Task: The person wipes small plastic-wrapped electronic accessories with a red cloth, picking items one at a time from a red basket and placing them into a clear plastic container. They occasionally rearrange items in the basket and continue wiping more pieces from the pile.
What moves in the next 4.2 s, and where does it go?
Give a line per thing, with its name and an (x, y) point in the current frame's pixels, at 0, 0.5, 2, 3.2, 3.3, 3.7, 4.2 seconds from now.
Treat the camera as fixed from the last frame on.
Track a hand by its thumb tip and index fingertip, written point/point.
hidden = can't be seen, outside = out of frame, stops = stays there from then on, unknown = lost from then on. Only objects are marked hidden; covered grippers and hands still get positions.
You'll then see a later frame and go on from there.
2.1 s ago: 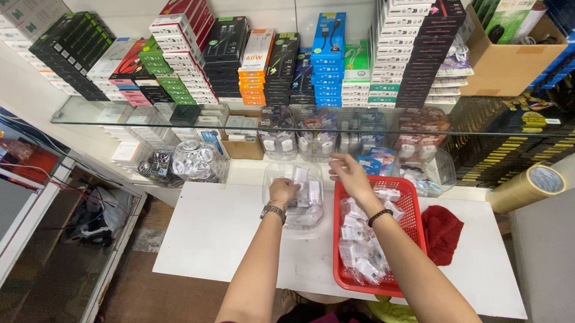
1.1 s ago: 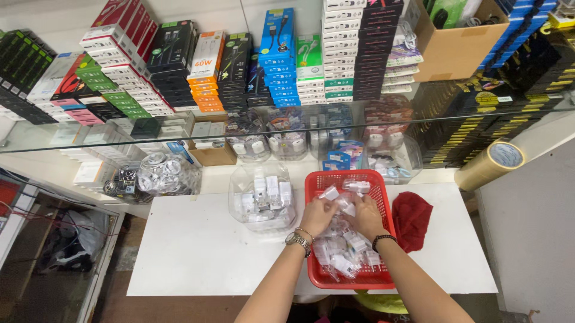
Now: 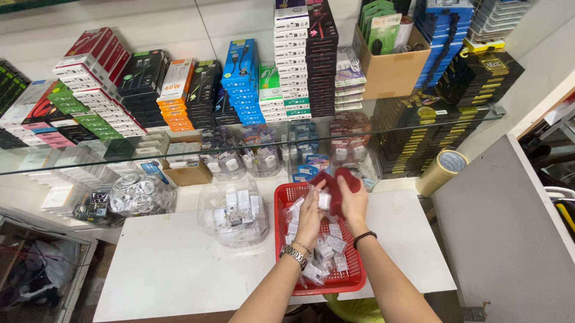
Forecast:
red cloth: (340, 187) (321, 196) (386, 233) stops
plastic-wrapped white charger: (323, 201) (303, 186) (287, 187) (242, 209) hidden hidden hidden
plastic-wrapped white charger: hidden hidden hidden (343, 215) (343, 215) (340, 215) (314, 221)
left hand: (314, 194)/(323, 186) (287, 164)/(303, 160) (286, 178)/(278, 175) (229, 193)/(235, 194) (225, 186)/(230, 185) (305, 202)/(310, 202) (310, 212)/(317, 212)
right hand: (340, 176)/(342, 176) (314, 191)/(317, 179) (293, 175)/(287, 168) (243, 217)/(238, 215) (243, 208)/(240, 202) (341, 218)/(346, 212) (332, 211)/(335, 202)

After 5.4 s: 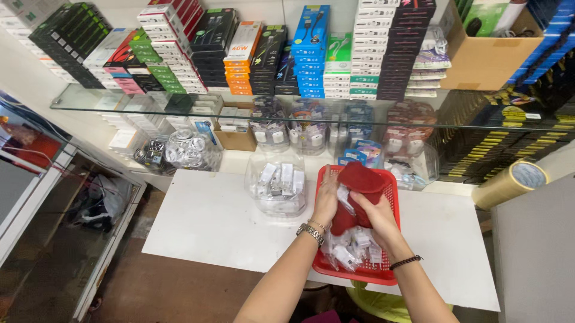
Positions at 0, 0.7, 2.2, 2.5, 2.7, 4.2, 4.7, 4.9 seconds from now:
red cloth: (359, 187) (413, 232) (429, 239) (429, 239) (429, 239) (423, 206) (382, 183) (379, 188)
plastic-wrapped white charger: (344, 197) (359, 202) (288, 188) (292, 188) hidden hidden hidden hidden
plastic-wrapped white charger: hidden hidden hidden hidden hidden (357, 200) (355, 181) (351, 189)
left hand: (334, 176)/(340, 166) (357, 189)/(360, 179) (275, 172)/(274, 172) (285, 169)/(286, 167) (305, 167)/(309, 165) (351, 186)/(360, 186) (356, 178)/(360, 170) (343, 170)/(356, 169)
right hand: (356, 194)/(357, 184) (402, 239)/(418, 227) (297, 200)/(286, 193) (295, 195)/(292, 183) (337, 159)/(336, 154) (410, 211)/(424, 198) (377, 190)/(378, 179) (371, 191)/(369, 183)

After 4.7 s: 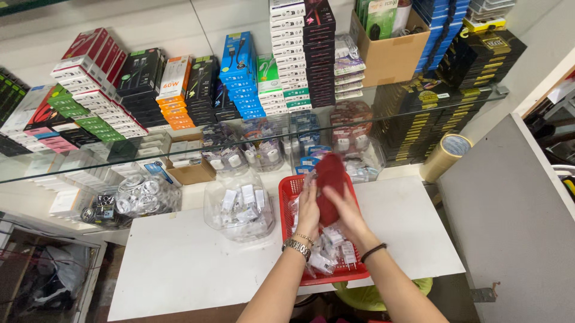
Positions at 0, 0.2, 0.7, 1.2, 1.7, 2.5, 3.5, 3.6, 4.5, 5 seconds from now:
red cloth: (330, 182) (329, 188) (379, 185) (366, 224) (366, 224) (366, 224) (366, 224) (370, 214) (324, 201) (388, 198)
plastic-wrapped white charger: (312, 186) (311, 194) (307, 193) (315, 194) (255, 192) (249, 202) hidden hidden hidden hidden
plastic-wrapped white charger: hidden hidden hidden hidden hidden hidden (315, 219) (315, 214) (310, 204) (301, 200)
left hand: (311, 183)/(314, 174) (299, 178)/(311, 175) (296, 177)/(313, 181) (327, 197)/(302, 168) (233, 181)/(233, 173) (232, 193)/(241, 190) (312, 201)/(319, 194) (305, 196)/(314, 192) (306, 181)/(312, 170) (293, 176)/(302, 177)
right hand: (332, 188)/(331, 178) (327, 191)/(325, 184) (371, 190)/(381, 184) (316, 180)/(310, 178) (257, 191)/(257, 186) (247, 191)/(246, 185) (359, 194)/(362, 185) (365, 225)/(368, 204) (320, 196)/(317, 183) (378, 203)/(392, 193)

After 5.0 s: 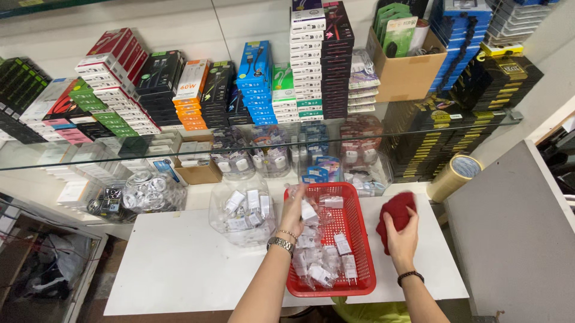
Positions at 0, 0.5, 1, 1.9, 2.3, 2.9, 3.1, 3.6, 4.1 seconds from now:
red cloth: (395, 215) (379, 227) (379, 227) (379, 227) (379, 227) (379, 227) (379, 227) (381, 209) (332, 189)
plastic-wrapped white charger: (306, 210) (338, 212) (302, 199) (265, 204) hidden hidden hidden hidden hidden
plastic-wrapped white charger: (342, 243) (342, 243) (342, 243) (342, 243) (342, 243) (339, 231) (331, 229) (323, 215) (322, 202)
left hand: (301, 185)/(309, 187) (354, 227)/(327, 179) (289, 189)/(281, 176) (268, 207)/(268, 209) (269, 192)/(268, 182) (320, 220)/(321, 213) (328, 218)/(330, 213) (315, 203)/(324, 201) (307, 186)/(316, 185)
right hand: (384, 219)/(398, 210) (339, 203)/(335, 200) (312, 184)/(300, 185) (270, 210)/(268, 207) (291, 176)/(289, 173) (335, 238)/(342, 225) (339, 220)/(339, 204) (375, 211)/(392, 200) (338, 187)/(333, 180)

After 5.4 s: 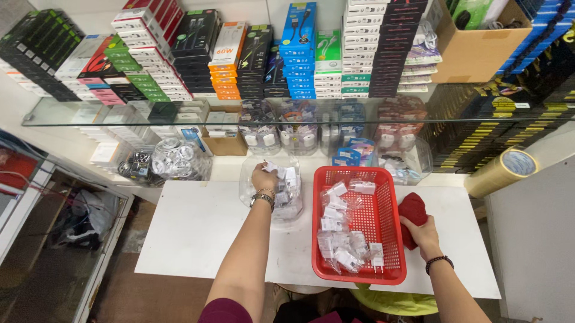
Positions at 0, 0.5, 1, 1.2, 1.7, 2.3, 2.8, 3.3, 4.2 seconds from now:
red cloth: (412, 216) (403, 215) (408, 220) (408, 220) (408, 220) (390, 182) (368, 174) (426, 180) (424, 220)
plastic-wrapped white charger: (337, 203) (337, 203) (333, 206) (339, 206) (357, 200) (349, 183) (352, 173) (326, 175) (308, 166)
left hand: (276, 165)/(264, 157) (307, 169)/(300, 158) (322, 199)/(322, 196) (329, 202)/(321, 192) (350, 202)/(354, 191) (335, 172)/(349, 171) (347, 167)/(344, 163) (317, 161)/(329, 164) (303, 154)/(294, 150)
right hand: (398, 215)/(418, 215) (403, 191)/(414, 185) (334, 219)/(340, 204) (336, 217)/(342, 201) (384, 186)/(380, 180) (386, 194)/(400, 166) (373, 172)/(375, 163) (419, 178)/(446, 173) (318, 159)/(310, 159)

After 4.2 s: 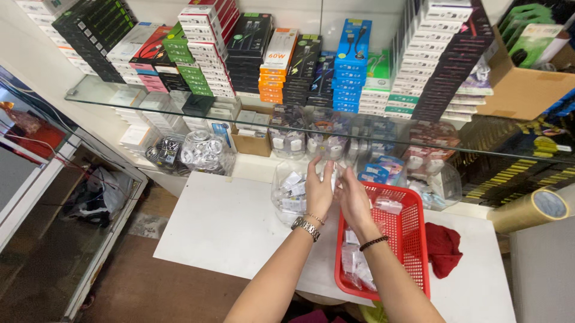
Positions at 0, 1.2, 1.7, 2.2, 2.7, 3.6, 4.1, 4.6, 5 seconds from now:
red cloth: (442, 248) (442, 248) (442, 248) (439, 246) (401, 203) (433, 255) (449, 258) stops
plastic-wrapped white charger: (388, 205) (392, 212) (370, 216) (379, 206) (381, 202) (379, 221) (354, 198) (305, 186) (295, 206)
left hand: (330, 165)/(320, 159) (361, 195)/(367, 194) (368, 229)/(363, 217) (360, 192)/(369, 195) (360, 188)/(370, 183) (378, 213)/(383, 204) (355, 194)/(348, 177) (299, 169)/(295, 161) (291, 171)/(294, 167)
right hand: (343, 172)/(335, 171) (395, 202)/(396, 203) (376, 227)/(377, 219) (426, 251)/(441, 236) (400, 186)/(409, 187) (425, 241)/(440, 239) (358, 179)/(353, 173) (306, 189)/(306, 169) (297, 216)/(293, 210)

